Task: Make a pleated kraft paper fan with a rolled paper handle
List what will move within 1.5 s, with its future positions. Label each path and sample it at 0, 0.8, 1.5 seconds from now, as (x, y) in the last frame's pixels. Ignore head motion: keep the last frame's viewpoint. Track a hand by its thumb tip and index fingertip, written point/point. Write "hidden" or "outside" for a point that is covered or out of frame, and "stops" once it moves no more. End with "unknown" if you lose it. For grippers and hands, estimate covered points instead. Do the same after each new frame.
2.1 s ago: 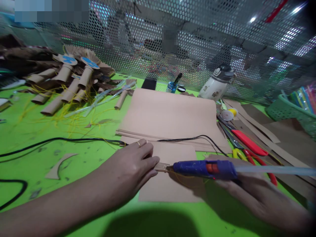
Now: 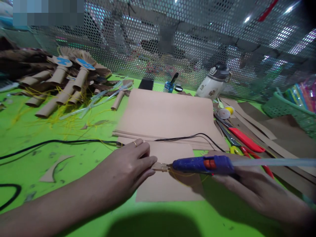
right hand: (214, 179)/(204, 173) (211, 176)/(204, 177) (220, 181)/(208, 173)

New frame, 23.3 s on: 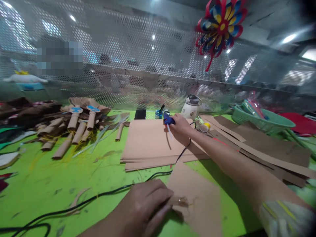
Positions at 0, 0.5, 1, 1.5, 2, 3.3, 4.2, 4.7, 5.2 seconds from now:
pleated kraft paper strip tied with yellow string: (177, 201) (177, 201) (183, 220) (182, 209) (193, 197) (169, 222) (168, 220) stops
small square kraft paper sheet: (197, 201) (197, 201) (204, 216) (198, 212) (201, 207) (189, 205) (189, 205) (187, 200) (184, 195)
left hand: (170, 206)/(177, 200) (169, 208)/(178, 199) (177, 226)/(184, 222) (179, 217)/(184, 214) (189, 206)/(190, 201) (167, 228)/outside (164, 225)/(162, 236) (163, 227)/(164, 236) (156, 227)/(163, 235)
right hand: (169, 123)/(170, 119) (190, 150)/(191, 152) (178, 180)/(178, 180) (232, 235)/(228, 236) outside outside/(212, 230) outside/(211, 229) outside/(186, 234) (191, 227)/outside

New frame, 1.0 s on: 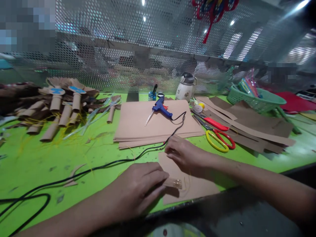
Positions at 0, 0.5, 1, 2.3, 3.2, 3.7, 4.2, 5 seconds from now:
pleated kraft paper strip tied with yellow string: (170, 182) (170, 175) (180, 165) (159, 185) (158, 184) (158, 184) (159, 183) hidden
small square kraft paper sheet: (189, 178) (184, 176) (186, 171) (177, 172) (177, 172) (176, 169) (174, 165) (165, 165)
left hand: (165, 186)/(171, 184) (167, 181)/(172, 178) (176, 172)/(177, 168) (156, 189)/(153, 197) (154, 188)/(153, 196) (153, 189)/(155, 196) (147, 190)/(154, 195) (155, 184)/(150, 194)
right hand: (169, 153)/(168, 154) (212, 190)/(209, 191) (206, 201)/(202, 201) (208, 195)/(196, 188) (208, 194)/(195, 187) (182, 200)/(173, 192) (178, 187)/(175, 195) (170, 175)/(172, 181)

